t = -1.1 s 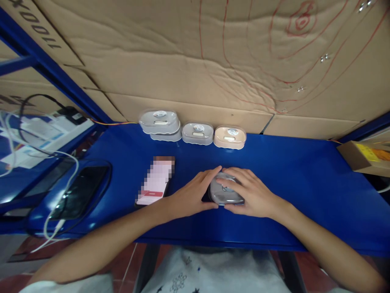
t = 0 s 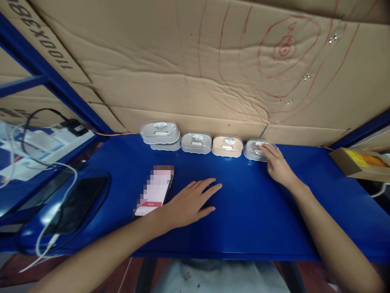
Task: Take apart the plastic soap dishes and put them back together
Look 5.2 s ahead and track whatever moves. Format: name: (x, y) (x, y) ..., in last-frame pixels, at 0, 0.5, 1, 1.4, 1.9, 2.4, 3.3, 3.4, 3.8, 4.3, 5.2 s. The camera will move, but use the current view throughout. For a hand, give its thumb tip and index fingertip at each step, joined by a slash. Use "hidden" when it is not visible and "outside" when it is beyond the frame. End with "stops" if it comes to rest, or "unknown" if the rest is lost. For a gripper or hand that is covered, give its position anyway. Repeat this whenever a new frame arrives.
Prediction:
clear soap dish lid with sticker: (197, 140) (197, 140) (205, 155) (215, 186) (198, 153) (200, 146) stops
grey slotted soap dish tray: (196, 145) (196, 145) (205, 160) (214, 192) (209, 188) (213, 190) (206, 174) (201, 168) (200, 165) (196, 162) (196, 162)
cream soap dish base: hidden hidden hidden hidden (210, 190) (213, 192) (209, 196) (209, 196) (208, 197) (202, 188) (201, 190)
peach soap dish with clear lid: (227, 146) (227, 146) (227, 146) (227, 146) (227, 146) (227, 146) (227, 146) (227, 146) (227, 146) (227, 146) (234, 179)
left hand: (213, 206)/(223, 186) (205, 184)/(212, 167) (201, 168)/(203, 160) (211, 204)/(219, 182) (195, 161)/(197, 153) (213, 203)/(221, 175) (206, 188)/(206, 168) (202, 180)/(201, 164) (204, 178)/(204, 165) (206, 198)/(212, 180) (215, 202)/(220, 178)
right hand: (267, 159)/(257, 147) (253, 179)/(239, 179) (241, 184)/(228, 185) (228, 202)/(222, 179) (226, 201)/(216, 184) (225, 207)/(220, 194) (227, 202)/(224, 174) (228, 200)/(222, 177) (226, 200)/(224, 200) (234, 169)/(232, 151) (241, 193)/(236, 172)

